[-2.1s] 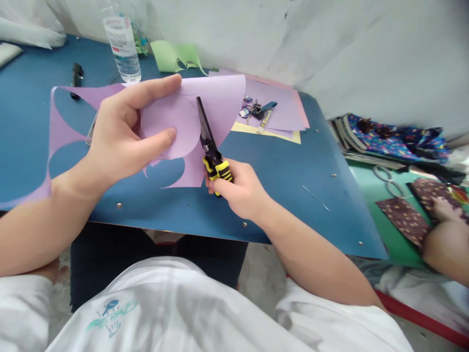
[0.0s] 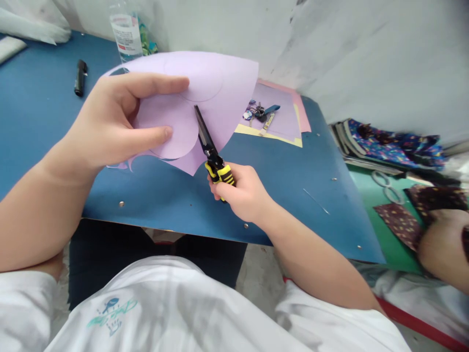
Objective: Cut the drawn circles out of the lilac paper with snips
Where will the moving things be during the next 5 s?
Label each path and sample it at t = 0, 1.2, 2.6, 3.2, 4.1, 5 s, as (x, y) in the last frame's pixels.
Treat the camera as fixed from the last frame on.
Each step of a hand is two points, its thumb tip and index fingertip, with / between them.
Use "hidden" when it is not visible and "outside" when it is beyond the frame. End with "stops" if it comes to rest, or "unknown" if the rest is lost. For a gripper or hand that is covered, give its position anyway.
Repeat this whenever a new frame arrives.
lilac paper sheet with drawn circles: (180, 110) (180, 122) (180, 125) (177, 126) hidden (179, 126)
left hand: (178, 150)/(187, 84) (169, 150)/(194, 102) (170, 156)/(197, 102) (164, 162)/(191, 107) unknown

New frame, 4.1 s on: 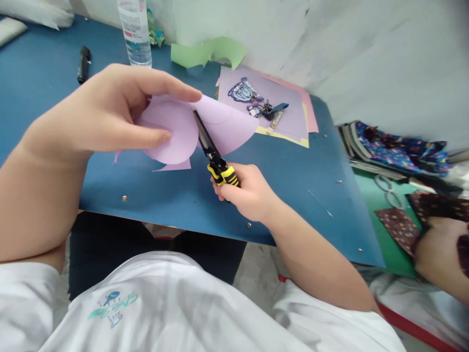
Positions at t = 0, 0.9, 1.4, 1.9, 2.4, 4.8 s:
lilac paper sheet with drawn circles: hidden (187, 117) (188, 120) (189, 121) (188, 122) (215, 95)
yellow and black snips: (217, 160) (218, 156) (217, 158) (217, 158) (216, 158) (242, 140)
right hand: (221, 189)/(218, 188) (220, 187)/(216, 185) (219, 188)/(218, 186) (219, 189)/(217, 188) (221, 191)/(218, 189) (230, 171)/(226, 169)

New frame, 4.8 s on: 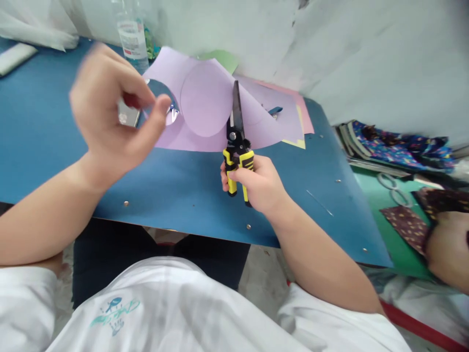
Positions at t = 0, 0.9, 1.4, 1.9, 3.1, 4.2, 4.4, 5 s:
lilac paper sheet with drawn circles: (209, 105) (198, 118) (185, 118) (188, 121) (207, 119) stops
yellow and black snips: (237, 145) (221, 153) (215, 160) hidden (224, 153) stops
left hand: (172, 98)/(156, 113) (189, 109)/(175, 132) (173, 106)/(167, 122) (173, 103)/(173, 104) (189, 151)/(184, 102) (191, 121)/(187, 87) (193, 124)/(187, 86) (196, 121)/(190, 83)
right hand: (226, 175)/(223, 173) (219, 181)/(215, 179) (216, 195)/(212, 188) unknown

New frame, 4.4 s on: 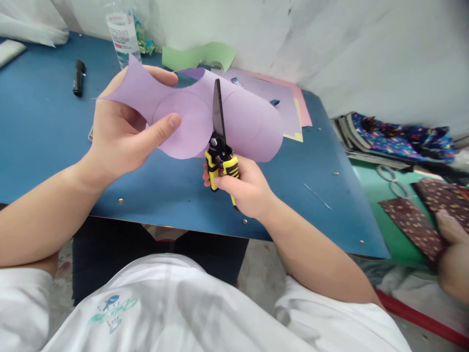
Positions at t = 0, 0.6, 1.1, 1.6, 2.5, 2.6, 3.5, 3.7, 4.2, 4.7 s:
left hand: (184, 119)/(178, 80) (186, 115)/(180, 77) (183, 115)/(180, 76) (183, 122)/(178, 73) (166, 139)/(153, 73) (167, 132)/(153, 73) (170, 110)/(161, 66) (170, 107)/(163, 62) (169, 109)/(156, 67) (184, 112)/(176, 114)
right hand: (213, 181)/(211, 179) (214, 181)/(213, 179) (214, 181)/(213, 179) (214, 181)/(215, 180) (215, 181)/(217, 180) (215, 182)/(216, 180) (217, 182)/(216, 180) (218, 182)/(216, 181) (219, 183)/(217, 182) (219, 181)/(221, 180)

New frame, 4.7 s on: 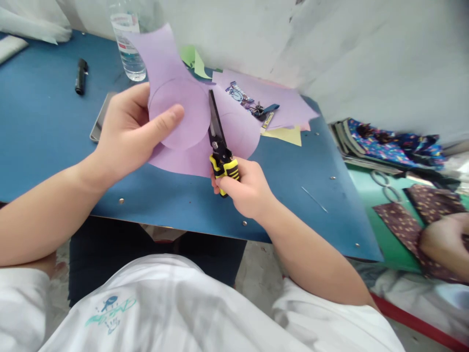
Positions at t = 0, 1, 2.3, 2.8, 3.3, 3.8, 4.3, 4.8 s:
lilac paper sheet with drawn circles: (199, 117) (201, 123) (202, 126) (203, 126) (201, 127) (199, 126) (198, 123) (195, 122)
left hand: (188, 113)/(178, 114) (189, 125)/(171, 137) (195, 126)/(180, 139) (197, 129)/(178, 135) (191, 123)/(176, 135) (188, 123)/(171, 136) (185, 116)/(171, 135) (194, 125)/(176, 133)

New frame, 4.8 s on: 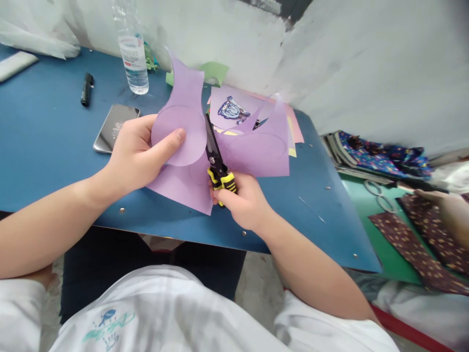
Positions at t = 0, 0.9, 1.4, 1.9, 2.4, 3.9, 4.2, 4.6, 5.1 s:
lilac paper sheet with drawn circles: (199, 138) (197, 139) (190, 138) (188, 137) (188, 138) (194, 149) stops
left hand: (198, 141)/(180, 147) (194, 136)/(179, 144) (190, 121)/(171, 146) (182, 125)/(173, 138) (188, 119)/(179, 137) (208, 153)/(183, 154) (201, 148)/(181, 153) (201, 145)/(186, 149) (201, 146)/(183, 148)

